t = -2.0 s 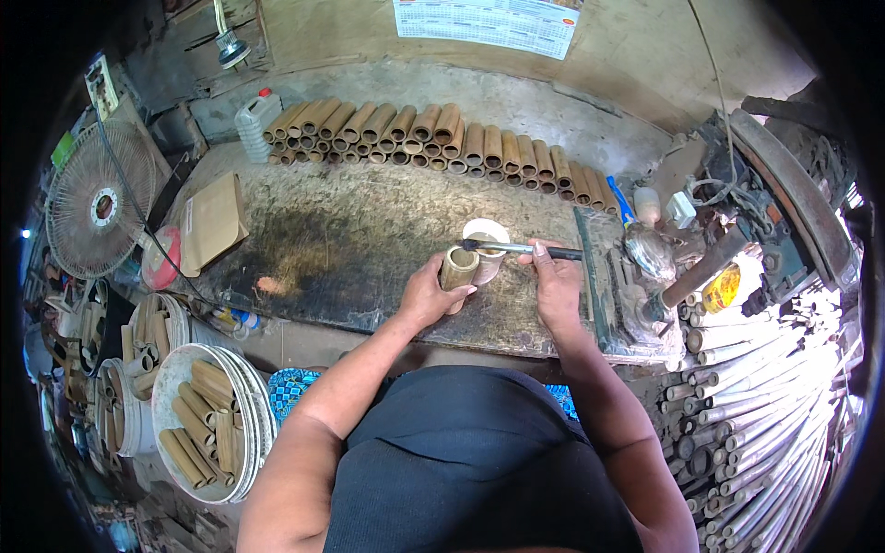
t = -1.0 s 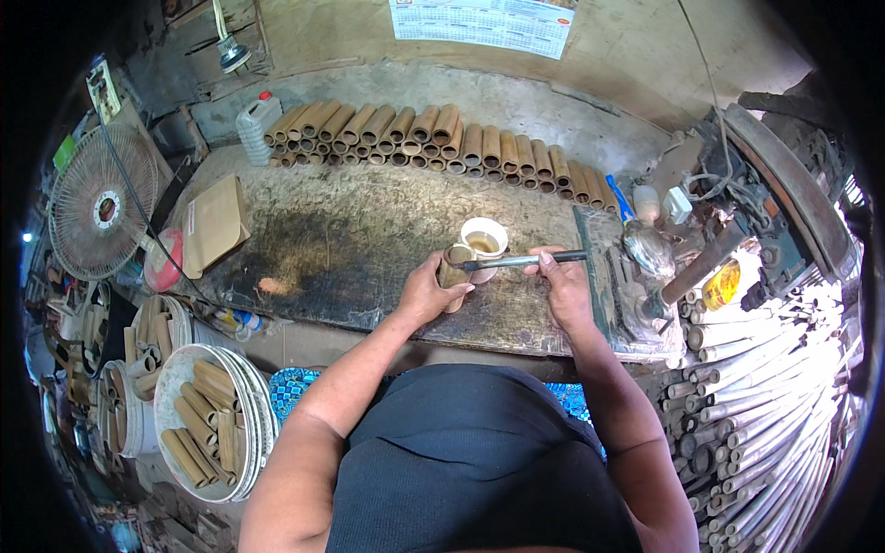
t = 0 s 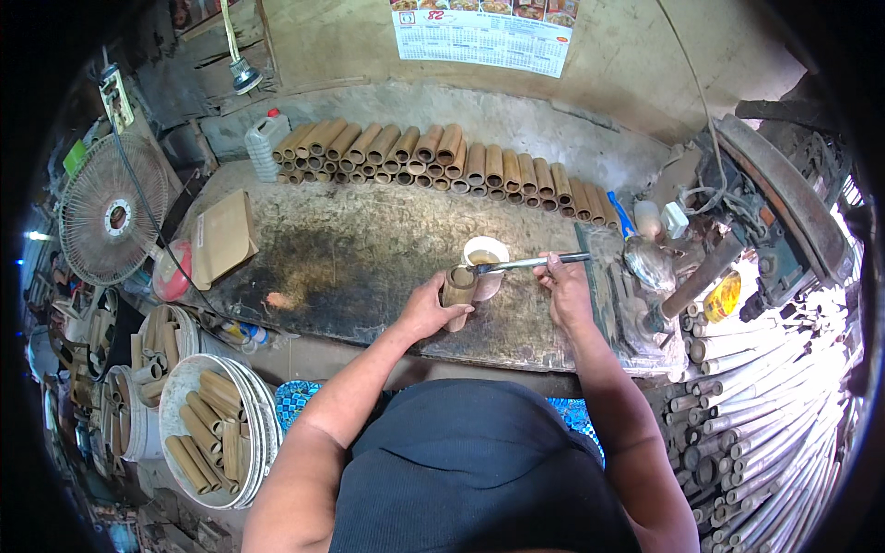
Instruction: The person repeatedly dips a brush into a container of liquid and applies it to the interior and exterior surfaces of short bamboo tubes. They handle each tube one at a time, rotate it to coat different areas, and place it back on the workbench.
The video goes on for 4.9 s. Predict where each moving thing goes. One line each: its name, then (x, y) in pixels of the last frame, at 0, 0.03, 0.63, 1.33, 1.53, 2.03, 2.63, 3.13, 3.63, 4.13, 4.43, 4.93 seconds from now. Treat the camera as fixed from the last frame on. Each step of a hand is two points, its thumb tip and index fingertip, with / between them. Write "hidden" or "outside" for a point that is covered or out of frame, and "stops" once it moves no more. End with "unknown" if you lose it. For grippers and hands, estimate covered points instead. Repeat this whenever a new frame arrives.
short bamboo tube: (458, 296) (457, 296) (458, 295) (458, 293) (457, 292) (452, 309) (450, 312) (445, 307) (444, 312) (439, 315) (440, 313) (446, 321)
black-handled brush: (531, 263) (531, 262) (524, 260) (539, 281) (547, 279) (521, 311) (519, 324) (521, 308) (508, 332) (511, 327) (496, 340) (507, 328)
left hand: (470, 310)/(453, 273) (471, 311)/(454, 273) (471, 311)/(453, 274) (470, 310)/(454, 274) (467, 311)/(455, 273) (465, 327)/(468, 293) (467, 336)/(470, 300) (463, 332)/(464, 298) (462, 335)/(466, 300) (458, 336)/(457, 302) stops
right hand: (551, 254)/(542, 253) (551, 253)/(542, 252) (539, 253)/(530, 253) (556, 273)/(547, 271) (560, 277)/(552, 273) (524, 317)/(521, 306) (523, 326)/(520, 318) (525, 307)/(520, 305) (508, 342)/(503, 326) (511, 336)/(506, 321) (504, 350)/(490, 333) (506, 331)/(500, 325)

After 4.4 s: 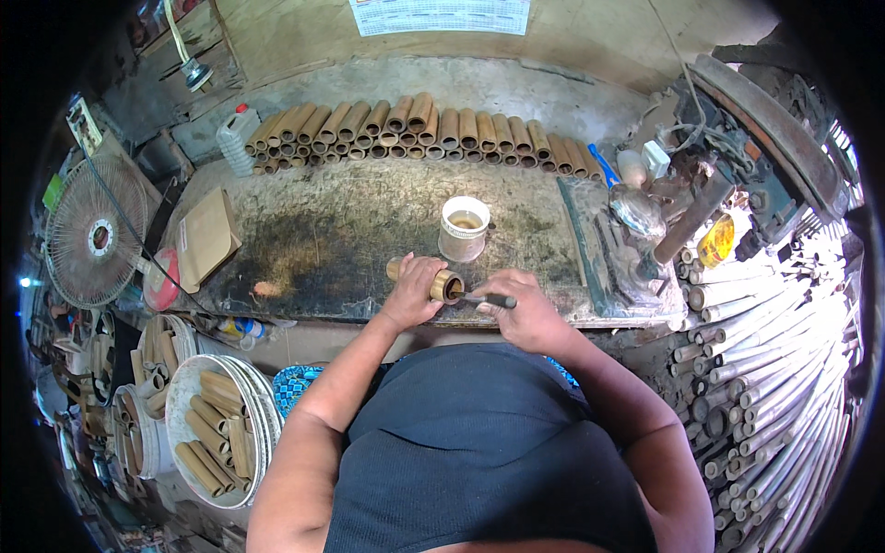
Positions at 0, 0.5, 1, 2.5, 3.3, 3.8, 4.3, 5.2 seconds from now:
black-handled brush: (483, 299) (493, 284) (454, 297) (449, 310) (455, 313) (453, 308) (446, 293) (441, 292)
left hand: (442, 301)/(442, 266) (442, 299)/(436, 266) (447, 301)/(437, 270) (447, 304)/(434, 270) (444, 300)/(425, 272) (444, 303)/(434, 272) (446, 298)/(427, 267) (444, 298)/(430, 266)
right hand: (492, 308)/(476, 291) (492, 287)/(485, 282) (457, 312)/(447, 296) (465, 321)/(441, 307) (461, 324)/(447, 310) (460, 322)/(447, 307) (444, 305)/(444, 291) (445, 306)/(432, 287)

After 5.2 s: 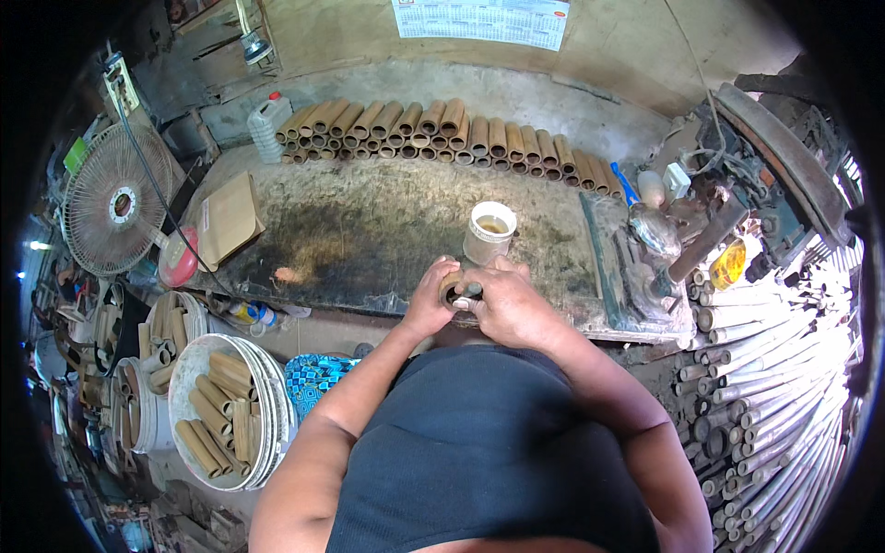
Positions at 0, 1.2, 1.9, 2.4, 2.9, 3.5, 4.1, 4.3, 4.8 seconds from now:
short bamboo tube: (452, 288) (437, 286) (433, 283) (434, 287) (443, 289) (433, 267) (430, 277) (437, 275) (421, 239)
black-handled brush: (467, 290) (457, 284) (455, 281) (447, 281) (454, 288) (502, 256) (520, 221) (517, 220) (530, 219)
left hand: (466, 299)/(455, 266) (462, 294)/(437, 264) (457, 294)/(432, 264) (459, 291)/(430, 266) (464, 295)/(438, 266) (450, 274)/(429, 254) (413, 253)/(431, 263) (422, 258)/(442, 260) (403, 226)/(430, 236)
right hand: (471, 305)/(459, 285) (456, 298)/(450, 283) (452, 296)/(446, 282) (450, 292)/(441, 280) (453, 295)/(445, 272) (488, 263)/(487, 246) (523, 223)/(522, 217) (521, 223)/(518, 218) (530, 221)/(533, 213)

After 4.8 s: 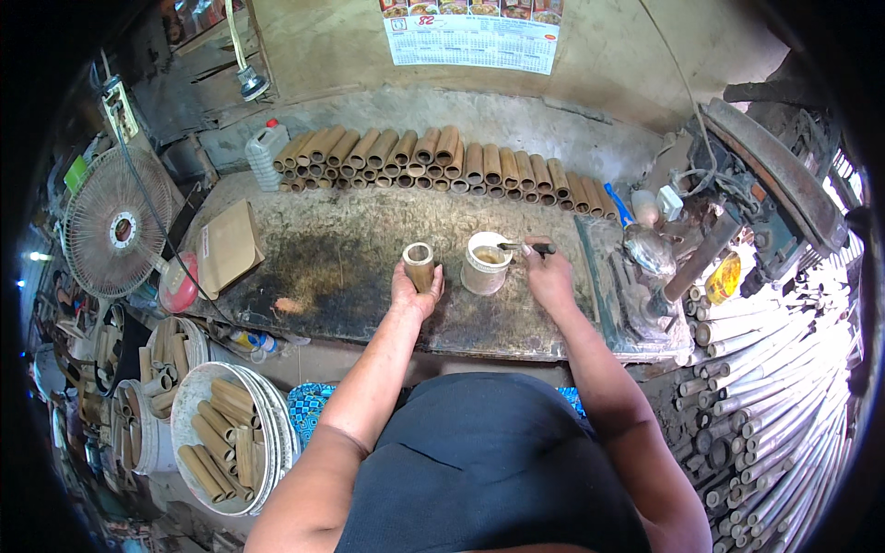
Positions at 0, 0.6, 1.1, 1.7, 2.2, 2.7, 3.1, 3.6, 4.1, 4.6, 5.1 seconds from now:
short bamboo tube: (419, 268) (420, 269) (447, 278) (448, 279) (447, 279) (447, 279) (447, 279) (447, 279) (446, 280) (446, 280) (460, 293)
black-handled brush: (526, 247) (528, 256) (529, 250) (493, 258) (502, 264) (522, 252) (498, 250) (501, 246) (514, 253) (515, 258) (518, 289)
left hand: (401, 256)/(428, 265) (436, 281)/(402, 256) (461, 291)/(438, 269) (461, 292)/(439, 272) (461, 292)/(440, 269) (462, 292)/(438, 271) (463, 292)/(439, 270) (461, 292)/(438, 270) (461, 293)/(436, 270) (459, 293)/(436, 266) (461, 305)/(459, 273)
right hand: (526, 250)/(529, 241) (531, 261)/(531, 251) (538, 254)/(535, 246) (502, 257)/(495, 251) (516, 262)/(507, 257) (534, 252)/(526, 246) (503, 247)/(497, 241) (513, 244)/(507, 240) (526, 253)/(520, 247) (526, 255)/(519, 249) (523, 298)/(518, 285)

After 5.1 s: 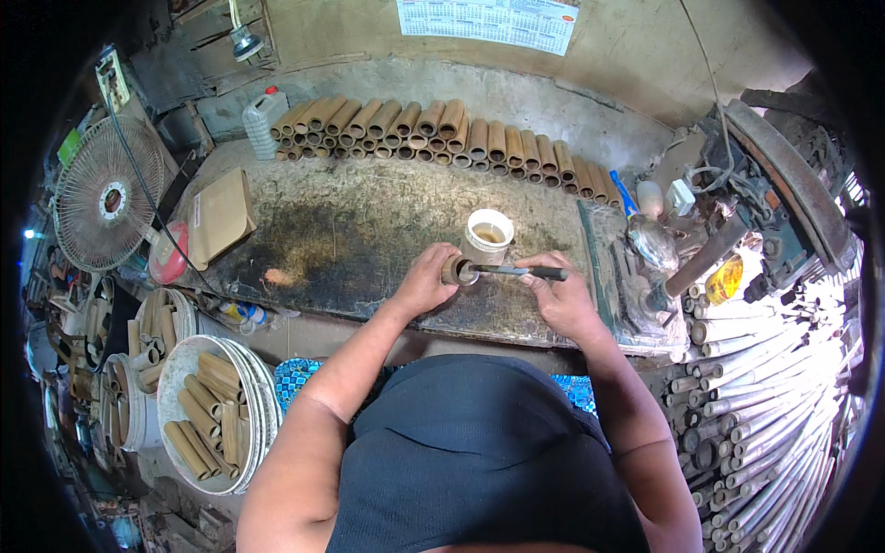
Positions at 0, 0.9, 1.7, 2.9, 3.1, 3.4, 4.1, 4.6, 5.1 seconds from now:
short bamboo tube: (456, 271) (462, 276) (460, 284) (454, 299) stops
black-handled brush: (519, 271) (517, 286) (515, 298) (475, 301) (478, 303) (465, 305) (479, 316) (468, 302) (476, 320)
left hand: (457, 284)/(457, 251) (473, 291)/(471, 259) (479, 307)/(480, 273) (468, 314)/(461, 279) (465, 315)/(452, 278) (464, 311)/(456, 275) stops
right hand: (523, 281)/(519, 267) (516, 292)/(511, 282) (514, 309)/(506, 295) (470, 313)/(464, 299) (474, 320)/(468, 306) (467, 316)/(454, 300) (474, 330)/(468, 313) (463, 313)/(460, 297) (477, 338)/(468, 319)

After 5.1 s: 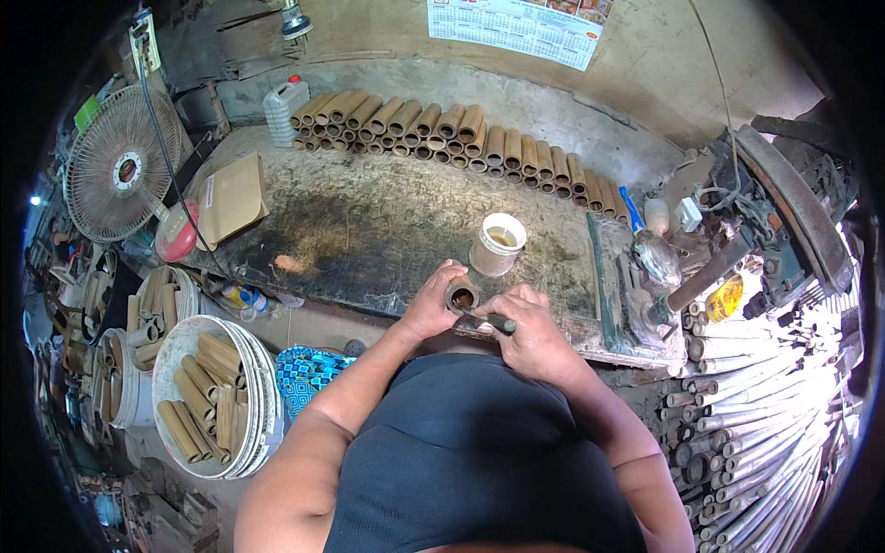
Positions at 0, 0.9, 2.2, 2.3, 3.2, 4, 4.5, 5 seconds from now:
black-handled brush: (488, 318) (471, 309) (475, 307) (483, 312) (484, 314) (487, 313) (484, 312) (475, 303)
right hand: (487, 335)/(480, 316) (471, 317)/(462, 301) (484, 316)/(467, 301) (489, 324)/(474, 309) (497, 329)/(477, 311) (494, 327)/(480, 310) (495, 326)/(479, 309) (487, 316)/(471, 299)

